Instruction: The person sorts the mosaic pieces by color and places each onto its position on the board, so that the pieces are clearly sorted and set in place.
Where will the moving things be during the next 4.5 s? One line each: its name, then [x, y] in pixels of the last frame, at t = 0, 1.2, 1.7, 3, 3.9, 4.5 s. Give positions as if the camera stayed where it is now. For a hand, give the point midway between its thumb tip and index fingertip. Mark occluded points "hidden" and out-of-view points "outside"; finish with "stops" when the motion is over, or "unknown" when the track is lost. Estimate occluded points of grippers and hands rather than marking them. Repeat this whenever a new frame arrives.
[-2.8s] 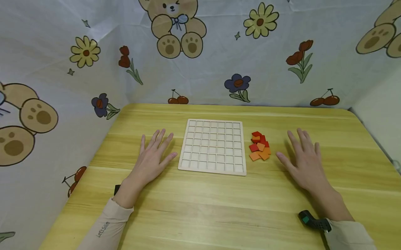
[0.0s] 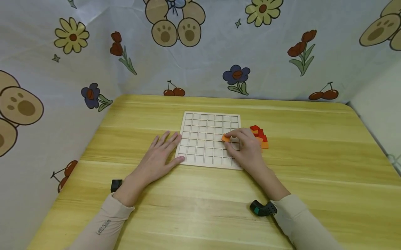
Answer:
orange square tile: [226, 139] [192, 142] stops
orange square tile: [255, 132] [255, 132] [255, 132] [254, 128] [247, 129] [247, 129]
right hand: [229, 140] [194, 144] [198, 142] [260, 134] [261, 137] [259, 138]

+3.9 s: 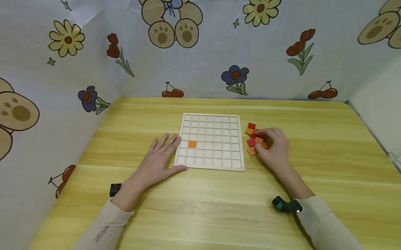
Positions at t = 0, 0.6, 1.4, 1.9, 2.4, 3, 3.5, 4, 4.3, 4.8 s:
orange square tile: [259, 140] [256, 140] [255, 139] [253, 137] [244, 136] [226, 138] [202, 143] stops
right hand: [260, 137] [259, 138] [256, 138] [256, 136] [249, 135] [230, 137] [204, 140] [203, 142] stops

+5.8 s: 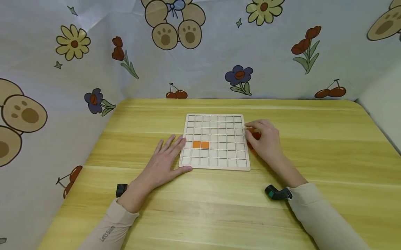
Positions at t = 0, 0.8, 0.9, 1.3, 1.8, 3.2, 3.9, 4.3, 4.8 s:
orange square tile: [250, 129] [251, 128] [249, 128] [230, 137] [220, 145] [213, 145] stops
right hand: [248, 129] [253, 129] [251, 129] [233, 138] [222, 146] [220, 149] [245, 144] [263, 148] [261, 150]

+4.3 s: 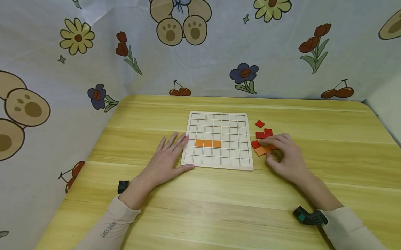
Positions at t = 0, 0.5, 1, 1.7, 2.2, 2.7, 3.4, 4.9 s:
orange square tile: [266, 149] [267, 150] [267, 150] [268, 150] [267, 149] [267, 146] [255, 145] [227, 144]
right hand: [267, 148] [265, 150] [263, 151] [267, 151] [267, 150] [268, 147] [255, 145] [231, 146]

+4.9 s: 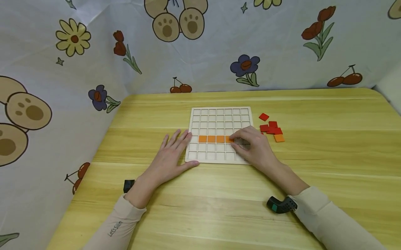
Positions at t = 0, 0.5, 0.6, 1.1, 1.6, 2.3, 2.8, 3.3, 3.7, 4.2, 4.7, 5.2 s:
orange square tile: [279, 138] [279, 138] [279, 138] [279, 138] [280, 141] [280, 141] [276, 140] [251, 137] [242, 140] stops
right hand: [234, 142] [248, 138] [254, 137] [282, 138] [279, 141] [281, 141] [276, 140] [253, 139] [244, 142] [242, 142] [245, 140] [254, 139]

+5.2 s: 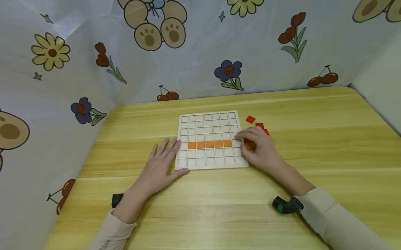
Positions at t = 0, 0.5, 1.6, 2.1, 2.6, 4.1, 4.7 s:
orange square tile: [250, 146] hidden [254, 149] [245, 140] [236, 141] stops
right hand: [241, 141] [249, 144] [254, 149] [246, 141] [237, 141] [252, 139] [244, 138]

